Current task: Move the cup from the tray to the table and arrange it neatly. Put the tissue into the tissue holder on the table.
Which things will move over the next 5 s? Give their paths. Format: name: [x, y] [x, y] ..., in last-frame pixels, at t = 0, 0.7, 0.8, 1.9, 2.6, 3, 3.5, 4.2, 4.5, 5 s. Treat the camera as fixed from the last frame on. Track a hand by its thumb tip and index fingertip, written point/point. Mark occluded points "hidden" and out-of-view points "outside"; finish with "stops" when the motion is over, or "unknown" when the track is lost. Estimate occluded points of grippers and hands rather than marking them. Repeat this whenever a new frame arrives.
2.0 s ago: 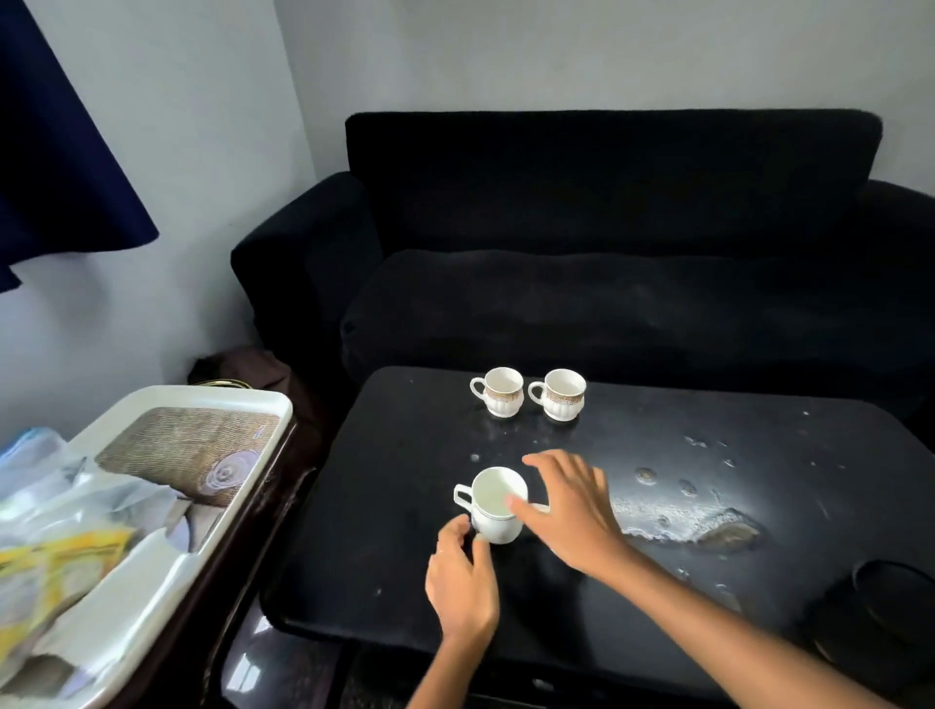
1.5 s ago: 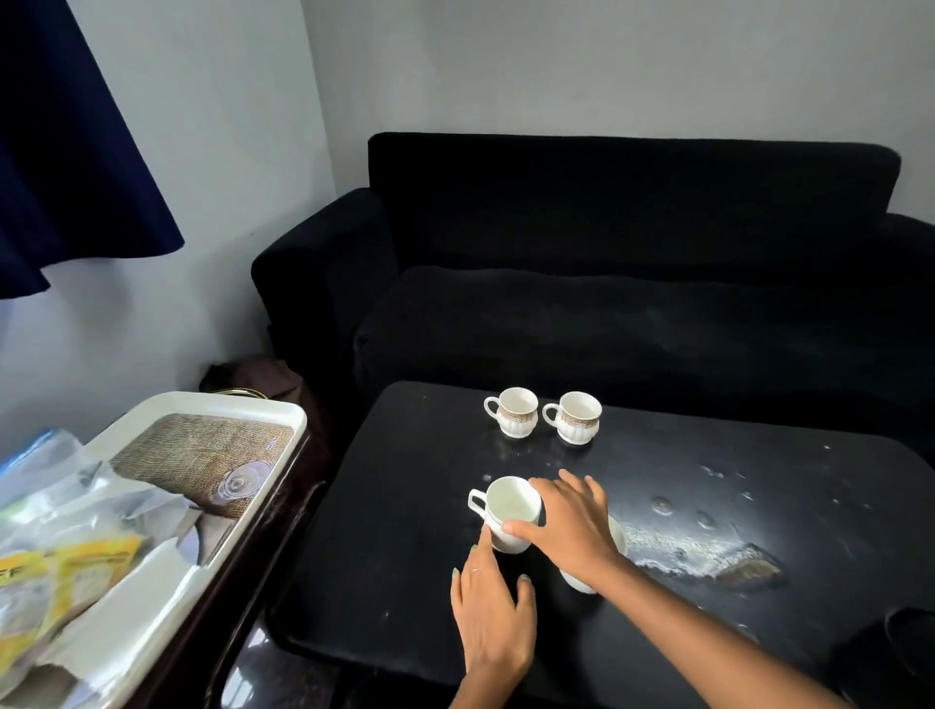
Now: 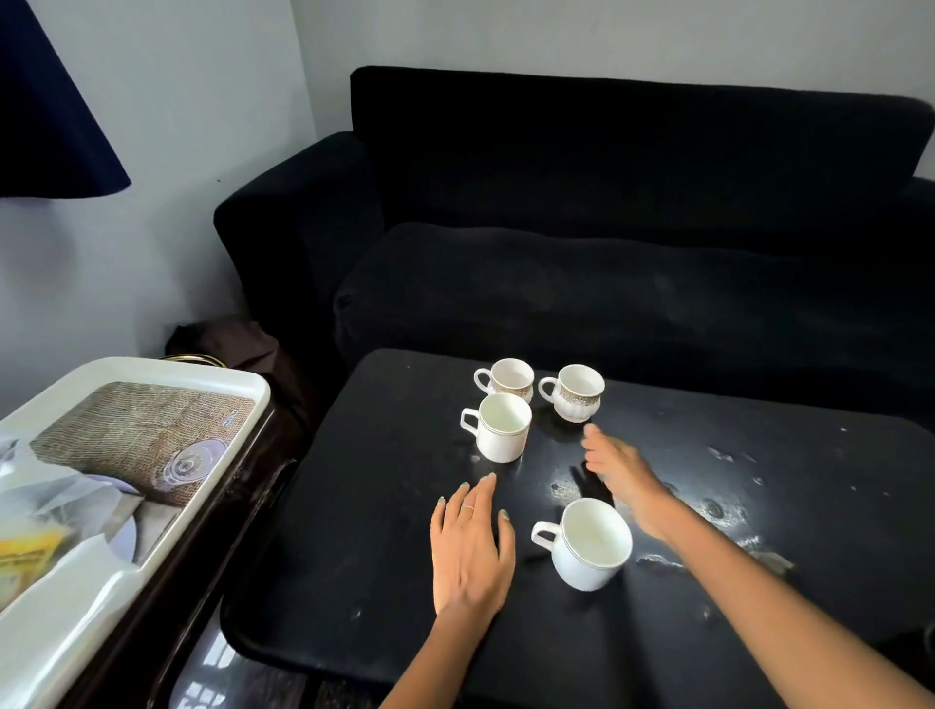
plain white mug: [590, 544] [589, 540] [588, 529] [577, 445] stops
left hand: [498, 507]/[488, 468] [505, 525]/[490, 484] [508, 526]/[493, 480] [517, 524]/[495, 473] [516, 524]/[494, 474] [514, 524]/[491, 475] [506, 626]/[486, 551] [153, 670]/[95, 582] [93, 703]/[4, 633] outside/[59, 649]
right hand: [583, 429]/[575, 446] [560, 566]/[621, 536] [560, 553]/[616, 524] [558, 462]/[602, 444] [559, 457]/[608, 433] [554, 477]/[625, 442] [552, 615]/[565, 552] [244, 707]/[274, 600] [115, 683]/[150, 627] [52, 638]/[78, 662]

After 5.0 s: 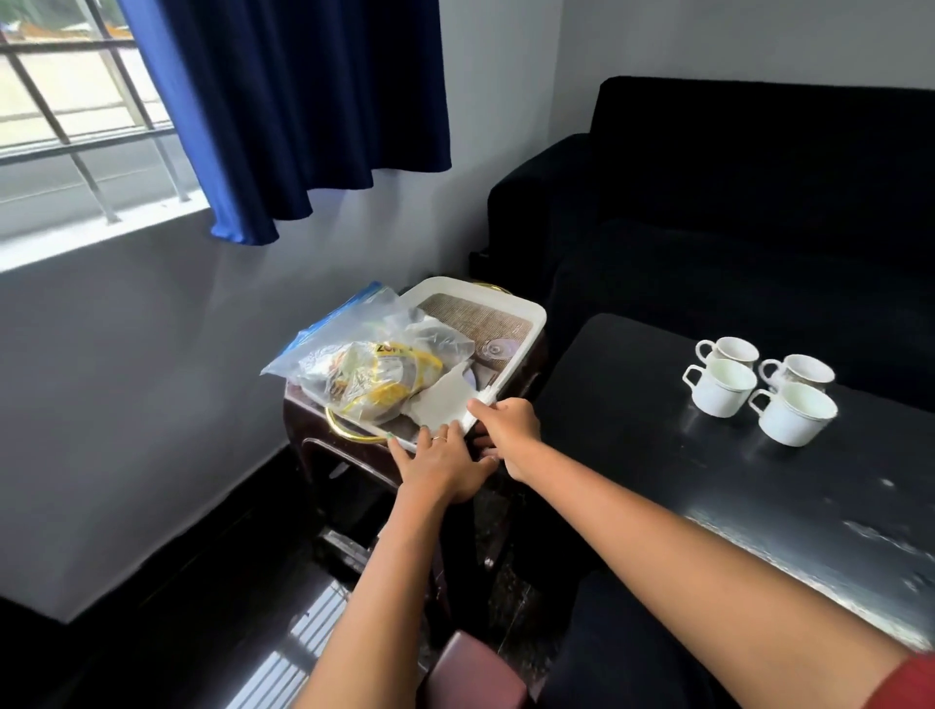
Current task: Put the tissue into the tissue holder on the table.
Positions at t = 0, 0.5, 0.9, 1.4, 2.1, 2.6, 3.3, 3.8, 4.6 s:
stack of white tissues: [450, 401] [462, 396] [468, 393] [488, 385] [545, 373] [646, 377] [652, 384] [650, 399] [651, 404]
left hand: [493, 450]/[454, 417] [497, 443]/[456, 416] [497, 438]/[470, 402] [472, 413]/[458, 400] [546, 378]/[565, 379] [659, 379]/[668, 376] [644, 364]/[662, 379] [643, 382]/[658, 385] [636, 353]/[686, 386]
right hand: [467, 403]/[473, 422] [488, 406]/[493, 412] [489, 395]/[490, 399] [494, 402]/[500, 393] [564, 404]/[567, 393] [752, 356]/[752, 362] [724, 361]/[730, 368] [727, 375]/[736, 387] [698, 436]/[680, 421]

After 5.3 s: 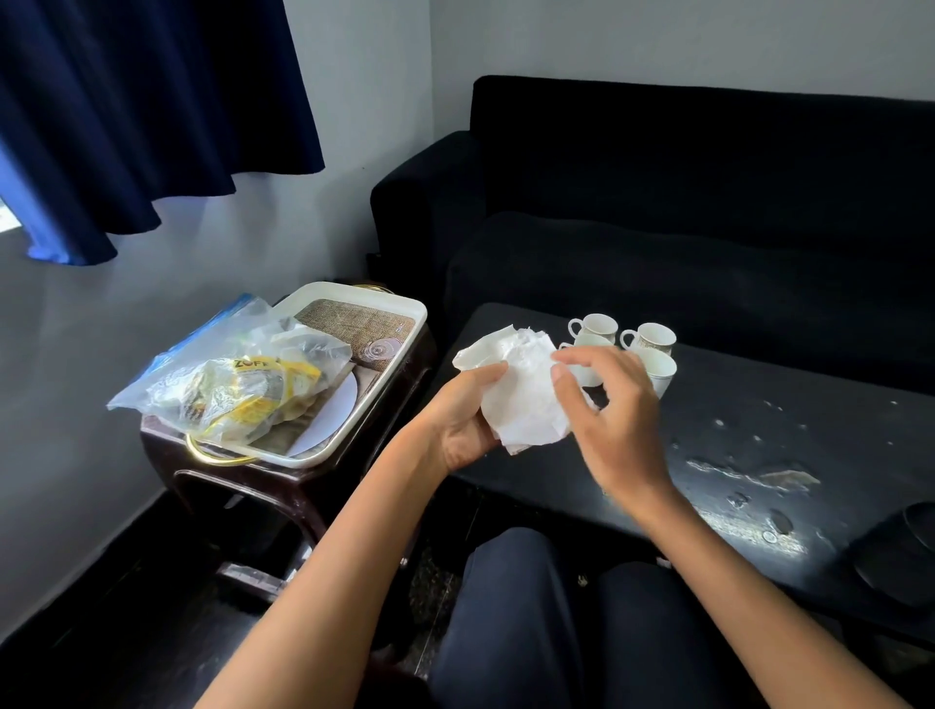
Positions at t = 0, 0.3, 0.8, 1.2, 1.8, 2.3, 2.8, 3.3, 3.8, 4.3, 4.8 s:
stack of white tissues: [519, 386] [530, 392] [533, 394] [538, 400] [649, 422] [883, 456] outside outside outside outside outside
left hand: [510, 368]/[531, 370] [513, 365]/[539, 367] [523, 364]/[544, 370] [522, 374]/[541, 380] [617, 437]/[640, 427] [835, 459]/[870, 461] outside outside outside [930, 537]/[919, 478] [903, 550]/[871, 526]
right hand: [554, 364]/[551, 356] [552, 360]/[560, 356] [557, 347]/[559, 352] [555, 385]/[550, 391] [675, 423]/[693, 443] [886, 477]/[897, 478] outside outside outside outside outside

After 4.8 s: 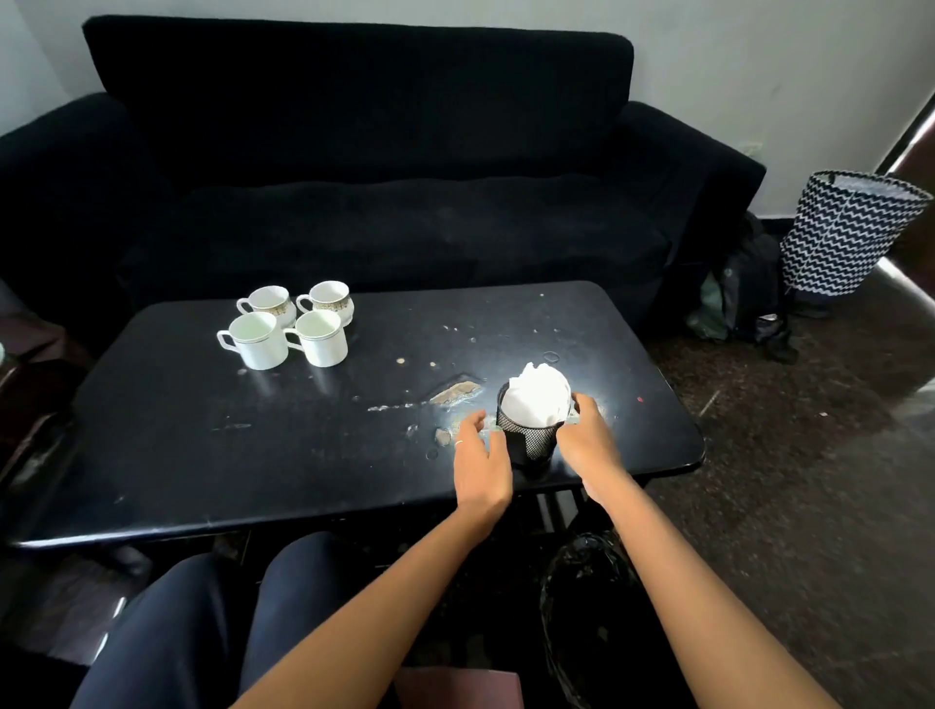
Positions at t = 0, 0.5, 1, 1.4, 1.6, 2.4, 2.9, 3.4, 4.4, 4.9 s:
stack of white tissues: [536, 399] [498, 397] [466, 391] [469, 389] [453, 381] [401, 320] [401, 283] stops
black mesh tissue holder: [530, 425] [492, 419] [461, 415] [464, 413] [449, 404] [400, 338] [399, 299] stops
left hand: [496, 427]/[486, 413] [474, 455]/[462, 404] [436, 439]/[408, 406] [423, 452]/[419, 421] [413, 443]/[407, 405] [377, 389]/[362, 348] [390, 342]/[365, 312] [391, 344]/[366, 315] [386, 351]/[368, 331] [372, 425]/[366, 393]
right hand: [566, 429]/[565, 396] [531, 450]/[518, 404] [484, 461]/[490, 411] [446, 442]/[480, 409] [429, 432]/[465, 404] [409, 356]/[422, 339] [407, 314]/[419, 302] [414, 326]/[421, 298] [415, 351]/[416, 337] [384, 412]/[389, 390]

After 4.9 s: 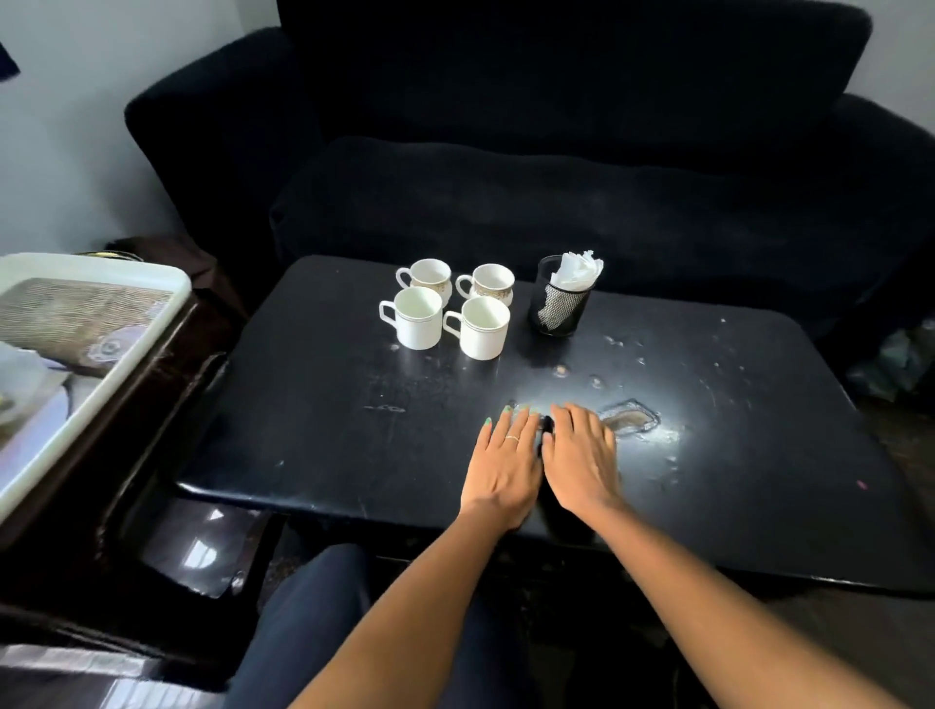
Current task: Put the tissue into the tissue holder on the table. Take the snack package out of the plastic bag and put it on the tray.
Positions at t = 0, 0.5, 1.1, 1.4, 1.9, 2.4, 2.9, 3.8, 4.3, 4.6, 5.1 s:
clear zip bag with snack packages: [22, 387] [22, 387] [22, 387] [22, 387] outside outside [26, 300] [186, 352] [140, 401] [134, 416] [124, 431]
left hand: [536, 444]/[530, 405] [447, 437]/[430, 372] [51, 417]/[2, 346] outside outside outside outside outside/[23, 478] [159, 356]/[149, 326] [149, 372]/[168, 365] [154, 359]/[164, 387]
right hand: [549, 432]/[553, 406] [472, 421]/[491, 371] [114, 436]/[121, 353] outside outside outside outside [142, 376]/[145, 361] [96, 425]/[78, 446] [94, 462]/[79, 454] [151, 351]/[181, 374]

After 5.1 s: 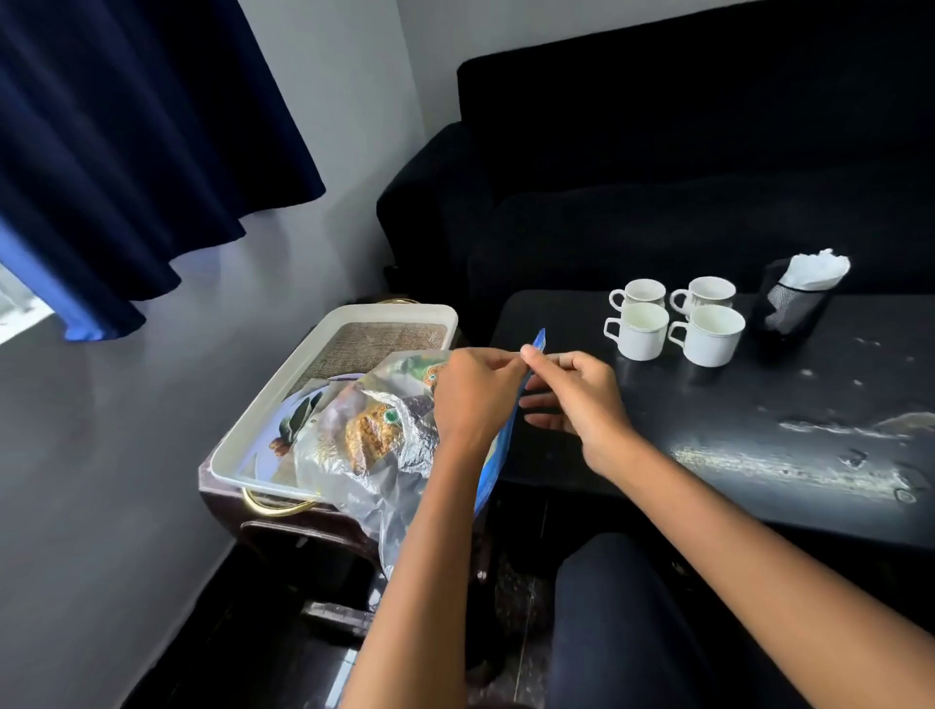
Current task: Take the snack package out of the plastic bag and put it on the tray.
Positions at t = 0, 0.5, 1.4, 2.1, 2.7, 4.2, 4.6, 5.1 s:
clear zip bag with snack packages: [397, 439] [401, 436] [397, 439] [394, 437] [393, 437] [396, 419] [417, 408] [426, 400]
left hand: [525, 352]/[540, 370] [536, 353]/[535, 359] [511, 357]/[513, 364] [525, 358]/[520, 366] [507, 346]/[509, 359] [474, 361]/[484, 376] [528, 393]/[502, 391] [465, 382]/[473, 394]
right hand: [525, 346]/[528, 367] [539, 365]/[541, 374] [542, 362]/[546, 368] [537, 368]/[532, 388] [548, 370]/[543, 384] [479, 435]/[486, 440] [523, 413]/[514, 413] [545, 427]/[539, 417]

